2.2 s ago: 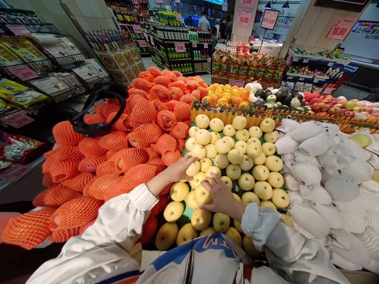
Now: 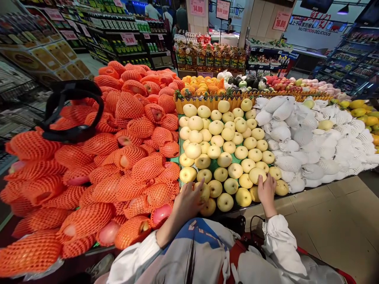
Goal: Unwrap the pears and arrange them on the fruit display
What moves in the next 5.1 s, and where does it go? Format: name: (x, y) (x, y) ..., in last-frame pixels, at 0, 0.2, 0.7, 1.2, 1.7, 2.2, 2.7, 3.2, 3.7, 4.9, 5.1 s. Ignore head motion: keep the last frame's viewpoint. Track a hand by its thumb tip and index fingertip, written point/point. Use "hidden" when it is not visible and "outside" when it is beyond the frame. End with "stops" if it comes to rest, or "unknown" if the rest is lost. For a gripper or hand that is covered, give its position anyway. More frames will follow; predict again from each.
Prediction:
large pale yellow pear: (257, 176) (257, 176) (239, 157) stops
yellow pear: (281, 188) (281, 188) (281, 188) (283, 187) (284, 186) (280, 187) (263, 182) (268, 186) (268, 183) (267, 177) (267, 176)
left hand: (201, 205)/(203, 181) (204, 203)/(204, 181) (204, 203)/(202, 183) (205, 200)/(203, 181) (207, 201)/(204, 181) (204, 200)/(205, 184) (183, 234)/(180, 215) (200, 259)/(196, 238) (262, 203)/(261, 187) (256, 185)/(253, 179) (260, 198)/(256, 185)
right hand: (260, 176)/(265, 172) (257, 175)/(262, 174) (238, 163)/(240, 150) (238, 162)/(239, 149) (285, 184)/(288, 176) (276, 189)/(283, 183) (259, 181)/(259, 177) (280, 192)/(278, 184) (271, 189)/(262, 178) (265, 182)/(264, 169) (265, 181)/(264, 168)

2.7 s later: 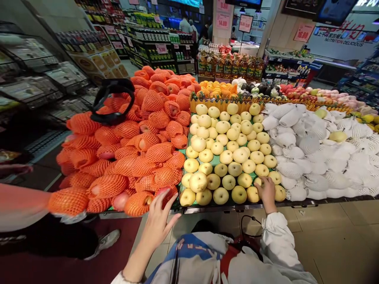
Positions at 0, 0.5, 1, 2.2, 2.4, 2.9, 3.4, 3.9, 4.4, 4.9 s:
yellow pear: (259, 183) (264, 187) (265, 185) (264, 177) (264, 177) (239, 171) (215, 162) stops
yellow pear: hidden hidden hidden hidden hidden (238, 194) (238, 194) (238, 194) (227, 182) (238, 156)
left hand: (177, 211)/(177, 195) (188, 236)/(188, 218) (256, 203)/(257, 187) (253, 185)/(251, 179) (255, 198)/(253, 186) (242, 181)/(239, 165) (219, 167)/(215, 159) (215, 168)/(217, 157) (215, 169)/(217, 156) (214, 171)/(218, 156)
right hand: (256, 181)/(257, 178) (275, 194)/(274, 186) (268, 191)/(260, 180) (261, 183)/(263, 171) (262, 182)/(263, 169) (239, 179)/(236, 166) (236, 202)/(238, 189) (249, 193)/(243, 183) (227, 192)/(226, 177) (235, 162)/(241, 149)

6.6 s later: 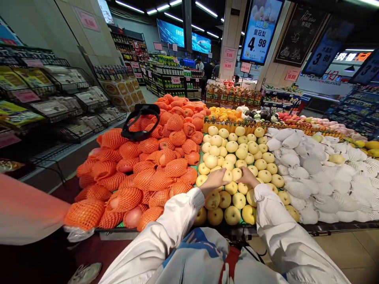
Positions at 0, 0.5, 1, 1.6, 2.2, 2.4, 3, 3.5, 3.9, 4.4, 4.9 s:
large yellow pear: (249, 214) (249, 214) (255, 199) (255, 198) (254, 197) (255, 198) (255, 198) (257, 198) (266, 195) (271, 196) (269, 196)
left hand: (228, 184)/(225, 172) (186, 224)/(187, 211) (201, 230)/(203, 218) (218, 206)/(213, 189) (217, 207)/(213, 189) (207, 209)/(204, 194) (209, 211)/(209, 201) (261, 208)/(260, 192) (271, 205)/(268, 188) (275, 208)/(271, 189) (252, 224)/(255, 209)
right hand: (236, 182)/(237, 173) (230, 176)/(237, 175) (250, 196)/(252, 187) (257, 210)/(262, 197) (255, 202)/(260, 190) (272, 210)/(273, 203) (262, 219)/(262, 203) (266, 221)/(269, 205) (262, 217)/(267, 207) (264, 217)/(270, 208) (265, 213)/(274, 201)

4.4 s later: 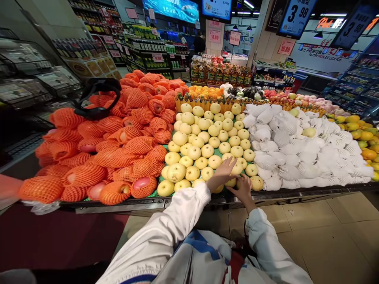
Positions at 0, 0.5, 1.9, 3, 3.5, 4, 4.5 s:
large yellow pear: (176, 172) (176, 172) (178, 170) (221, 170) stops
left hand: (236, 176)/(235, 160) (216, 192)/(220, 179) (181, 177)/(172, 164) (221, 179)/(224, 159) (201, 156)/(197, 144) (221, 155)/(221, 142) (186, 138)/(183, 130)
right hand: (228, 186)/(236, 178) (224, 181)/(234, 170) (218, 199)/(219, 186) (242, 212)/(246, 199) (232, 192)/(237, 182) (242, 193)/(248, 184) (243, 176)/(251, 167)

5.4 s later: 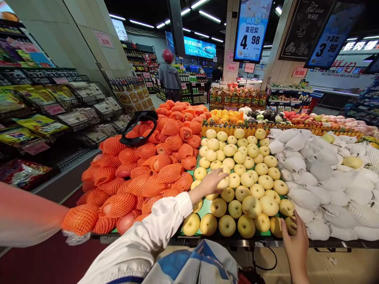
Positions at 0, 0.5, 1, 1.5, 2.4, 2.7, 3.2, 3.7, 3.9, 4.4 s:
yellow pear with brown spot: hidden (227, 226) (227, 226) (227, 226) (223, 206) (218, 205) stops
yellow pear: hidden hidden hidden hidden (213, 235) (211, 227) (193, 222) (206, 227) stops
left hand: (220, 191)/(227, 175) (212, 193)/(214, 182) (193, 234)/(193, 217) (225, 212)/(215, 206) unknown
right hand: (282, 220)/(293, 211) (276, 219)/(288, 208) (276, 234)/(282, 220) (262, 240)/(259, 226) (219, 216)/(225, 199) (223, 216)/(219, 201) (219, 214)/(214, 205) (220, 214)/(217, 203) (221, 215)/(218, 202) (227, 236)/(230, 223)

